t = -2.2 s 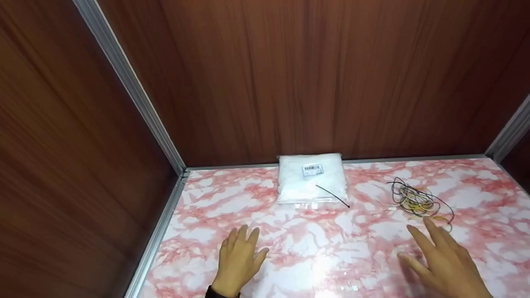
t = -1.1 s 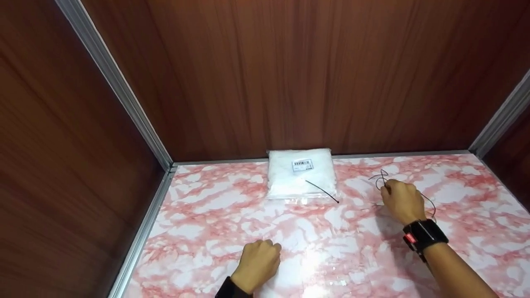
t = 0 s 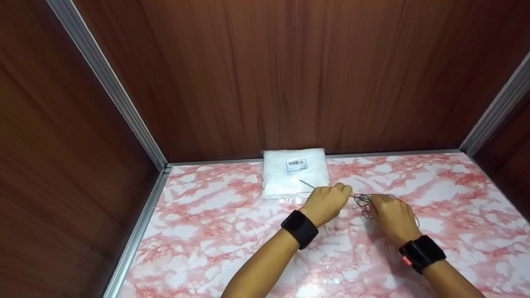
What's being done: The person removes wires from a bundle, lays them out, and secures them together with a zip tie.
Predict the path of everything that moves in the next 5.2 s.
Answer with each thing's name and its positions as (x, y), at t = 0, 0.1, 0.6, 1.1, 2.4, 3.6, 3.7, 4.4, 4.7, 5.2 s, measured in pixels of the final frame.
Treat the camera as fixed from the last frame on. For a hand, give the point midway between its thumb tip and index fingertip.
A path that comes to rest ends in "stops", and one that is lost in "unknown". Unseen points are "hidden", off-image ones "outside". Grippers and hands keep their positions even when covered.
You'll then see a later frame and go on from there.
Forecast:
black wire: (363, 198) (361, 196) (355, 190) (345, 190) (334, 189) (322, 227) (321, 228) (318, 238) (316, 241) (316, 243)
tangled bundle of wires: (371, 205) (371, 203) (385, 199) (391, 200) (388, 211) stops
left hand: (345, 193) (341, 192) (307, 186) (277, 187) (248, 193) (231, 227) (229, 229) (224, 237) (222, 240) (218, 242)
right hand: (375, 202) (379, 200) (399, 195) (404, 193) (415, 187) (405, 224) (405, 225) (400, 235) stops

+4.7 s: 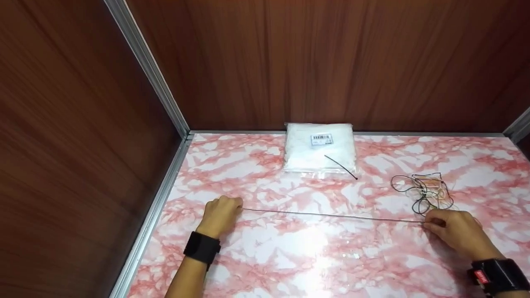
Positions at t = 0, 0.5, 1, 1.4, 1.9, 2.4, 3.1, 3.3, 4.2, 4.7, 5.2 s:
black wire: (340, 216) (338, 218) (335, 215) (333, 213) (337, 214) (402, 213) stops
yellow wire: hidden hidden hidden hidden hidden hidden hidden hidden (420, 175) (430, 174) (437, 168)
left hand: (244, 208) (240, 209) (239, 209) (241, 212) (248, 214) (249, 208) (275, 194) (292, 183) (421, 171) (421, 165) (411, 156)
right hand: (425, 221) (427, 222) (427, 222) (424, 223) (427, 216) (431, 197) (426, 186) (427, 182) (432, 177) (448, 181) (469, 183)

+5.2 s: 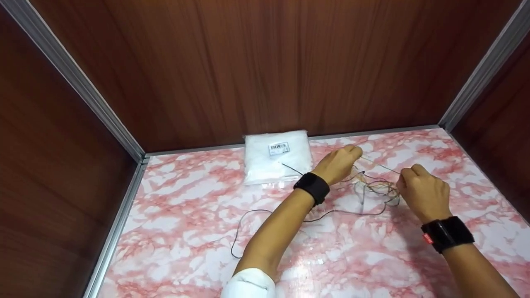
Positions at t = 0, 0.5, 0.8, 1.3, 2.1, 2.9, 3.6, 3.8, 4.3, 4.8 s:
yellow wire: (381, 166) (378, 163) (376, 163) (389, 165) (410, 173) (420, 179) (415, 175) (404, 172) (358, 180) (316, 208)
left hand: (358, 156) (347, 151) (342, 150) (342, 150) (346, 152) (337, 151) (322, 138) (311, 136) (259, 162) (222, 212)
right hand: (409, 176) (419, 177) (420, 175) (443, 179) (483, 193) (514, 206) unknown

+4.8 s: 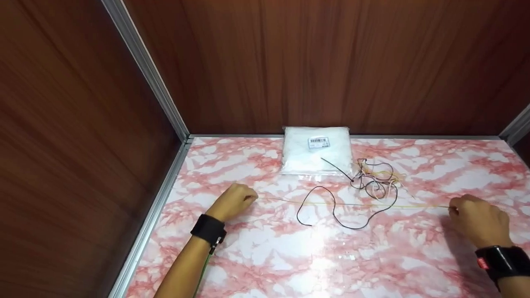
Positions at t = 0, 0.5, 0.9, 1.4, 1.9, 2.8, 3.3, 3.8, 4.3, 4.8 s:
yellow wire: (354, 204) (344, 216) (341, 219) (337, 236) stops
white wire: hidden hidden hidden hidden hidden hidden (376, 161) (385, 159) (392, 162) (396, 155)
left hand: (259, 196) (253, 206) (252, 207) (275, 188) (326, 170) (366, 157) (372, 156) (363, 145) (381, 157) (370, 146)
right hand: (456, 209) (435, 216) (430, 214) (421, 195) (401, 193) (401, 188) (385, 163) (414, 165) (411, 167) (432, 168)

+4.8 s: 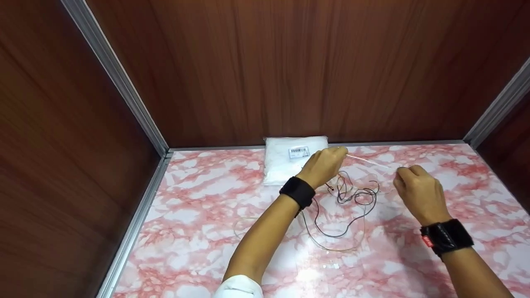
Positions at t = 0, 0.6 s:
left hand: (347, 155) (332, 150)
right hand: (404, 174) (419, 174)

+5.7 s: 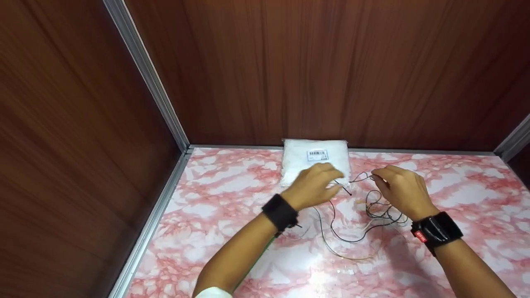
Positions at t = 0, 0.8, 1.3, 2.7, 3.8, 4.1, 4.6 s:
dark knotted wire: (363, 176) (360, 170) (355, 166) (349, 180) (346, 221) (344, 227) (345, 231)
left hand: (345, 179) (342, 163) (310, 153) (272, 168) (261, 207) (259, 215) (260, 219)
right hand: (377, 174) (383, 172) (408, 178) (430, 191) (436, 229) (433, 234) (432, 241)

